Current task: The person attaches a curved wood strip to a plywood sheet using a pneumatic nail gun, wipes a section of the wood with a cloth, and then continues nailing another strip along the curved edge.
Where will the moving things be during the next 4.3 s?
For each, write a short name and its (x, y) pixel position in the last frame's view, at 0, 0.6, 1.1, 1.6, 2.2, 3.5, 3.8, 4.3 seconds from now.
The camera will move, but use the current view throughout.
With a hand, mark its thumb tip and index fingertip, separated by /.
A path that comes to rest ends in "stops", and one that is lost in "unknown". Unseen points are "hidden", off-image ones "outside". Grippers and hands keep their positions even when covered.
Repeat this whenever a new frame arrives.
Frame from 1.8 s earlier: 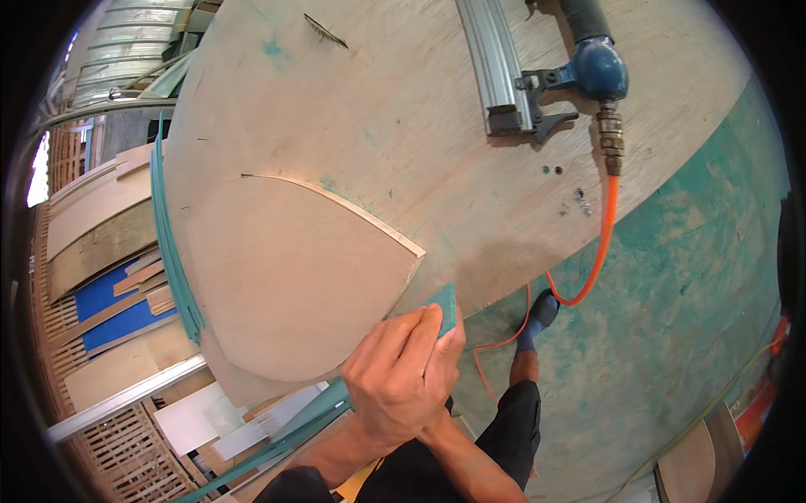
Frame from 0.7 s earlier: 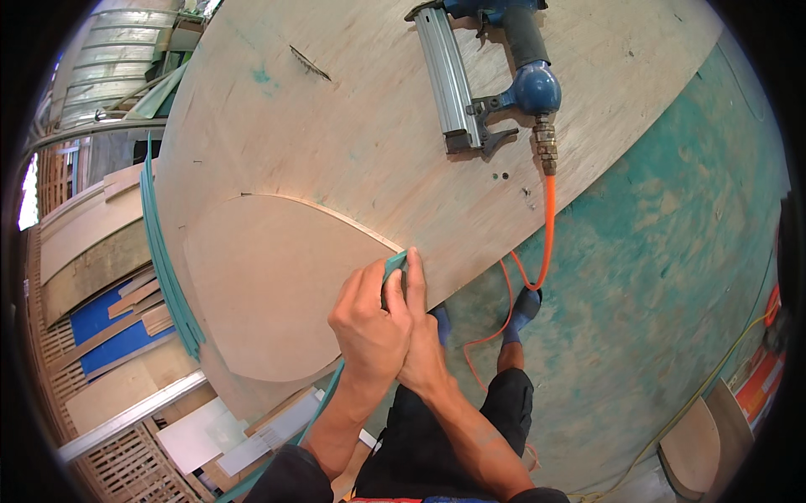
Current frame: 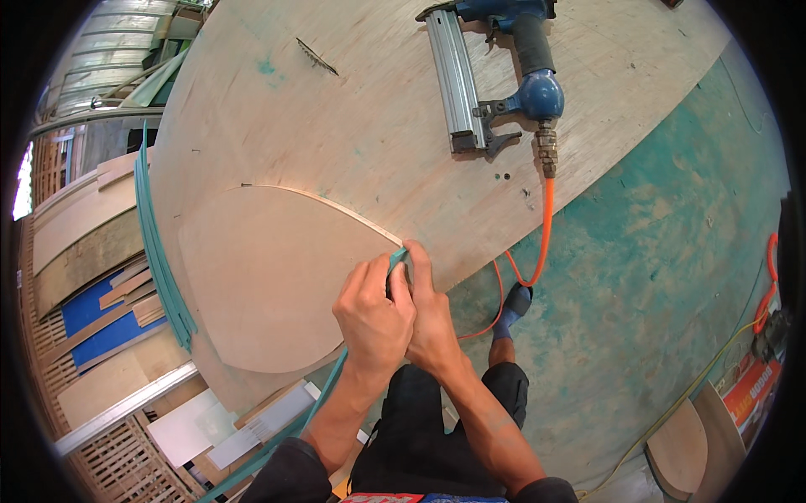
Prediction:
blue pneumatic nail gun: (506, 65) (506, 65) (538, 131) (476, 310) (460, 310) stops
long teal wood strip: (338, 371) (340, 368) (338, 370) (397, 258) (396, 251) (386, 252) stops
left hand: (399, 269)/(393, 259) (402, 262)/(395, 253) (399, 261)/(392, 253) (402, 256)/(394, 253) (399, 253)/(389, 254) (383, 266)/(379, 250) stops
right hand: (379, 304)/(414, 240) (528, 85)/(583, 73) (527, 136)/(540, 125) (474, 316)/(469, 313) (451, 316)/(445, 325) (442, 314)/(434, 330) stops

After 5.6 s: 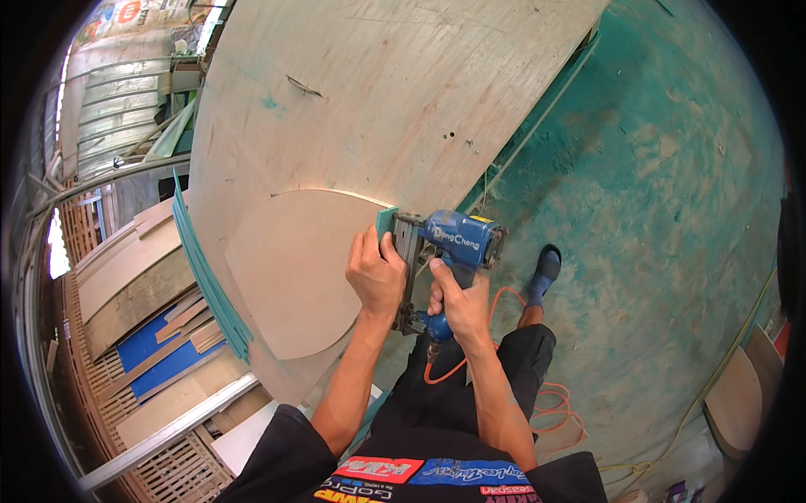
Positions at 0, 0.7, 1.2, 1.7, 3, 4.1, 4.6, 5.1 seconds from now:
long teal wood strip: (385, 221) (385, 218) (375, 267) (376, 255) (365, 278) (365, 273) (364, 263) (359, 259)
left hand: (386, 237)/(381, 225) (387, 234)/(380, 225) (375, 296)/(364, 284) (374, 292)/(360, 267) (362, 299)/(352, 282) (361, 297)/(348, 272) (360, 291)/(346, 266) (357, 288)/(342, 267)

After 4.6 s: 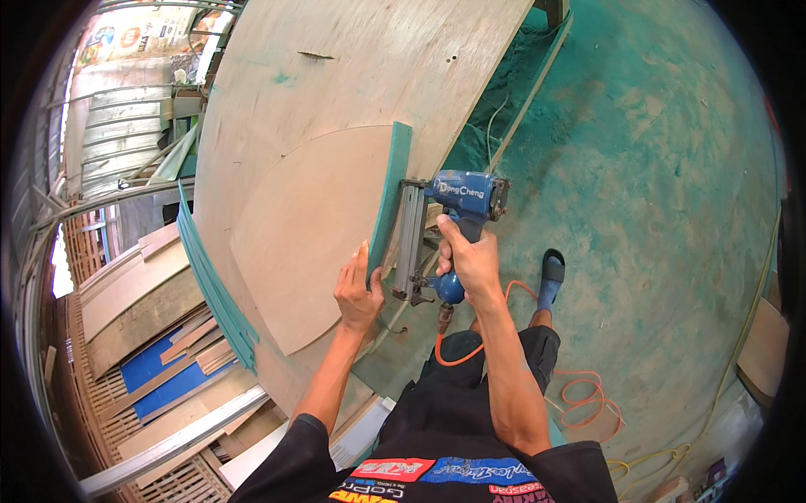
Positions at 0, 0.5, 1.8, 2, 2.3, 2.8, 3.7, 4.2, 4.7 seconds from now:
blue pneumatic nail gun: (451, 216) (447, 221) (445, 227) (450, 233) (477, 258) (500, 272) (415, 276) stops
long teal wood strip: (379, 239) (373, 239) (374, 226) (372, 224) (369, 230) (370, 239) (359, 246) (364, 237) (368, 233)
left hand: (376, 269)/(362, 241) (372, 268)/(357, 245) (374, 243)/(362, 224) (373, 239)/(360, 220) (369, 258)/(351, 236) (341, 295)/(330, 279) (342, 283)/(336, 267) (343, 282)/(334, 264) (345, 278)/(338, 260)
right hand: (441, 217)/(443, 230) (438, 223)/(440, 240) (438, 222)/(437, 230) (451, 228)/(441, 234) (482, 251)/(471, 256) (503, 260)/(495, 268) (415, 273)/(409, 271) (408, 274)/(406, 272) (409, 275)/(406, 273)

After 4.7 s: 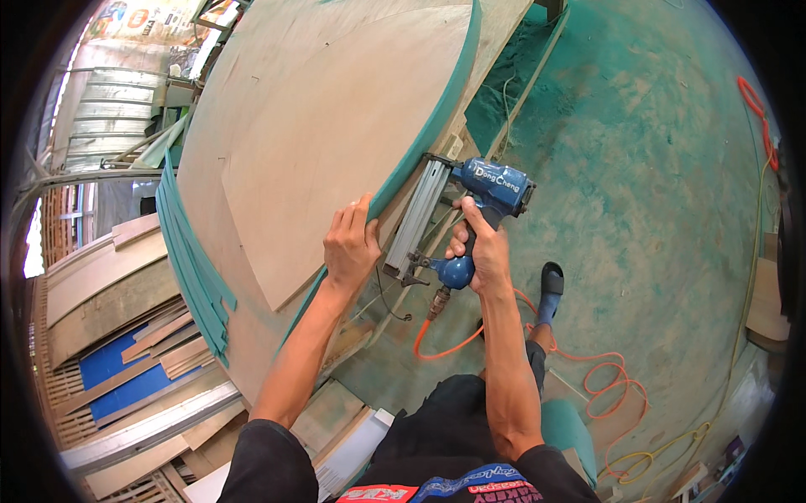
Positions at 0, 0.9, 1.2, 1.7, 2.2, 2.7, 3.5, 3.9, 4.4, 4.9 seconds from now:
blue pneumatic nail gun: (469, 207) (433, 237) (432, 240) (426, 249) (426, 247) (416, 251) (406, 254) (409, 253) (401, 252) (366, 279)
long teal wood strip: (409, 163) (401, 170) (403, 169) (411, 166) (410, 167) (408, 159) (412, 149) (415, 149) (410, 144) (393, 162)
left hand: (371, 223)/(369, 194) (332, 257)/(325, 236) (333, 257)/(326, 235) (340, 252)/(333, 230) (336, 253)/(332, 231) (335, 250)/(329, 229) (324, 250)/(319, 221) (326, 249)/(323, 220) (328, 243)/(322, 213) (303, 266)/(279, 242)
right hand: (467, 200)/(456, 205) (437, 231)/(422, 237) (438, 231)/(423, 235) (424, 239)/(416, 240) (423, 240)/(416, 241) (418, 241)/(411, 248) (406, 245)/(397, 252) (407, 246)/(398, 252) (399, 245)/(392, 253) (363, 272)/(358, 276)

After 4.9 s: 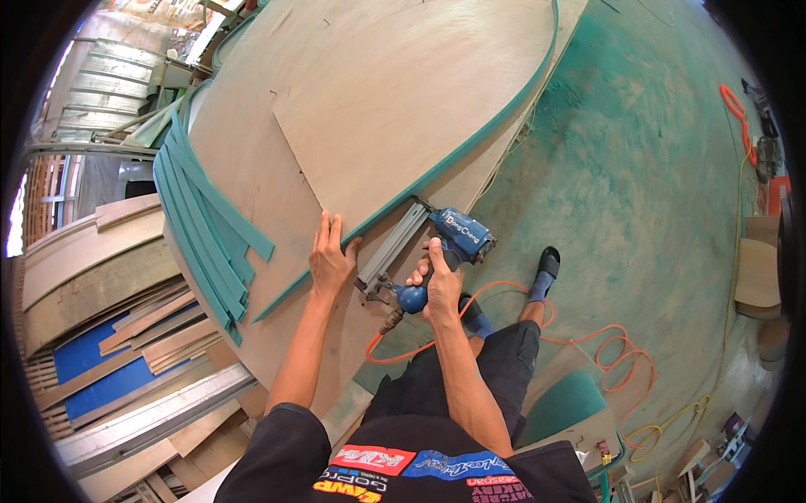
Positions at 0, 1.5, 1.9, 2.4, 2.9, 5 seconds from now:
blue pneumatic nail gun: (436, 248) (436, 248) (434, 250) (433, 250) (432, 248) (416, 255)
left hand: (358, 240)/(337, 217) (364, 238)/(341, 216) (362, 237)/(340, 214) (363, 235)/(341, 212) (362, 234)/(342, 211) (366, 216)/(376, 189)
right hand: (438, 240)/(425, 246) (436, 245)/(425, 251) (432, 245)/(421, 252) (432, 246)/(421, 251) (431, 245)/(420, 248) (420, 245)/(408, 249)

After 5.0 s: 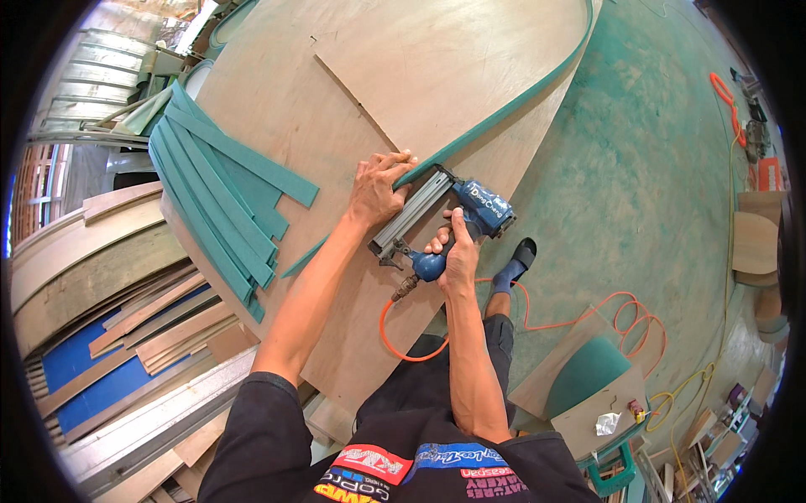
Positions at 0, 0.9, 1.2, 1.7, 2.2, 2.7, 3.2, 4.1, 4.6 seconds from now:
blue pneumatic nail gun: (456, 218) (457, 217) (456, 218) (456, 221) (570, 302) (657, 264) (692, 230) (682, 30) outside
long teal wood strip: (482, 128) (481, 131) (478, 133) (478, 137) (512, 113) (509, 98) (551, 68) (524, 120) (537, 97)
left hand: (404, 186)/(415, 162) (404, 188)/(405, 140) (404, 187)/(408, 142) (406, 189)/(409, 146) (435, 169)/(427, 158) (442, 160)/(430, 153) (546, 76)/(536, 75) (574, 12)/(569, 11) (570, 12)/(564, 10)
right hand: (461, 208)/(447, 213) (460, 212)/(446, 216) (458, 212)/(445, 215) (456, 215)/(444, 218) (589, 294)/(575, 292) (666, 263)/(656, 258) (703, 234)/(694, 230) (693, 29)/(685, 29) outside

